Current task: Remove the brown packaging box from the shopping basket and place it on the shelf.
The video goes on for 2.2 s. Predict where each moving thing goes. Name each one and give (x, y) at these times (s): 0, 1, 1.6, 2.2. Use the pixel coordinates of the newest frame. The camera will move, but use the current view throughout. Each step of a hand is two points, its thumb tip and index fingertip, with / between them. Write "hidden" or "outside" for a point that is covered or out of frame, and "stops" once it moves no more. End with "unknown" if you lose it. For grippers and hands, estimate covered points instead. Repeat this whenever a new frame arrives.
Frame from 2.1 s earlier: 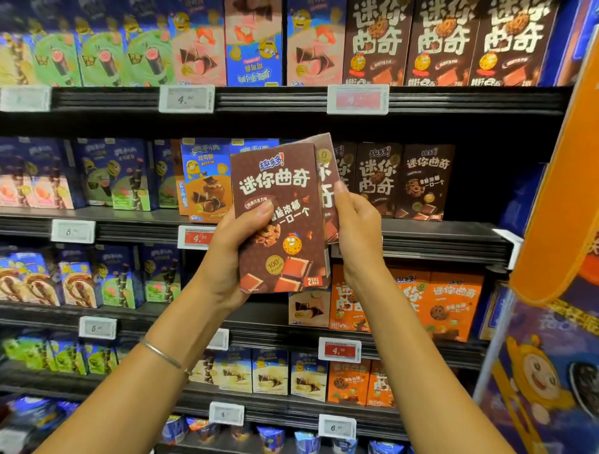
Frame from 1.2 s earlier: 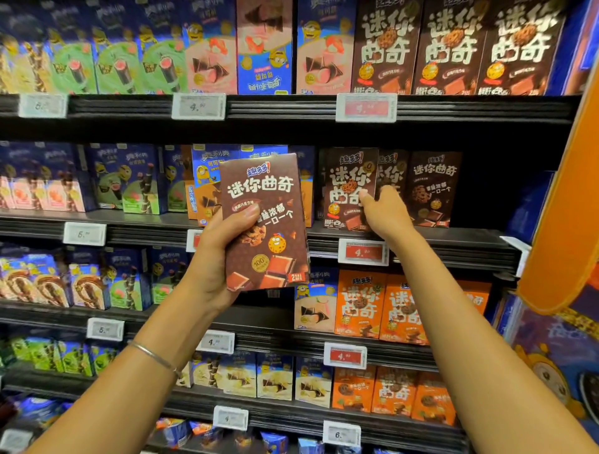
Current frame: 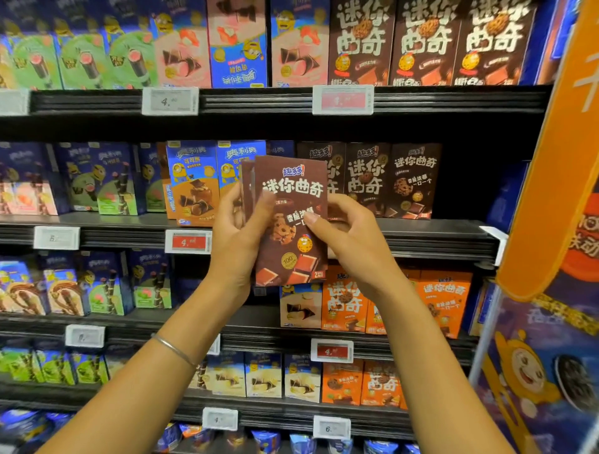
brown mini cookie box: (291, 221) (372, 183) (373, 178) (376, 182)
brown mini cookie box: (248, 187) (282, 229) (307, 210) (432, 185)
left hand: (268, 191)/(263, 186) (257, 200)/(265, 205) (283, 184)/(294, 191) (376, 190)/(360, 147)
right hand: (307, 212)/(311, 199) (385, 178)/(401, 171) (353, 195)/(358, 190) (446, 183)/(458, 175)

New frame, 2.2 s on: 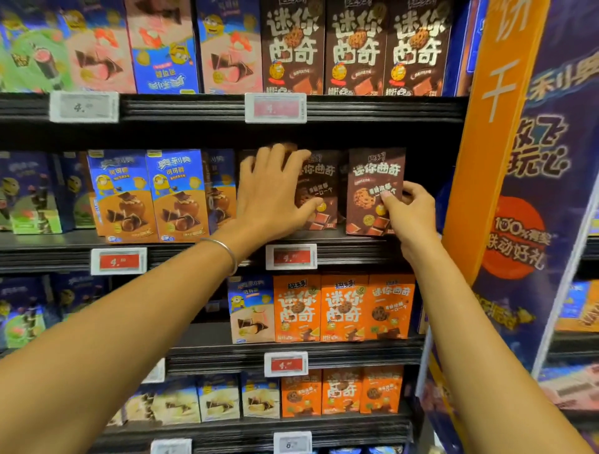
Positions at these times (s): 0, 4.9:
left hand: (319, 198)/(301, 155) (369, 149)/(329, 153)
right hand: (386, 189)/(397, 181) (360, 169)/(394, 175)

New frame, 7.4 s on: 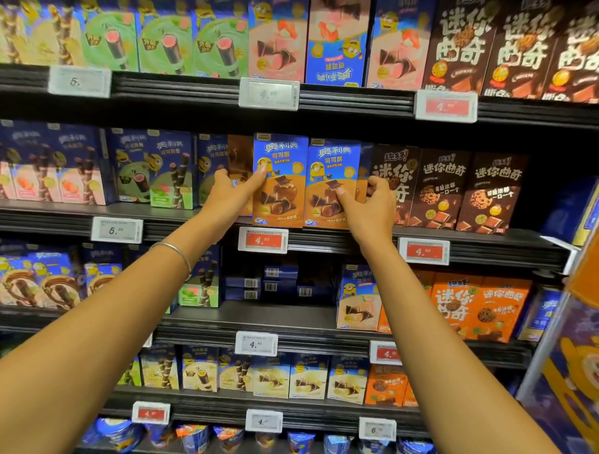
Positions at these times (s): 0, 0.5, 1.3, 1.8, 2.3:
left hand: (268, 166)/(231, 170) (286, 194)/(235, 167) (301, 167)/(262, 148) (309, 188)/(287, 171) (280, 180)/(276, 190)
right hand: (338, 184)/(367, 176) (341, 186)/(370, 177) (410, 174)/(406, 177) (467, 220)/(448, 223) (370, 194)/(354, 203)

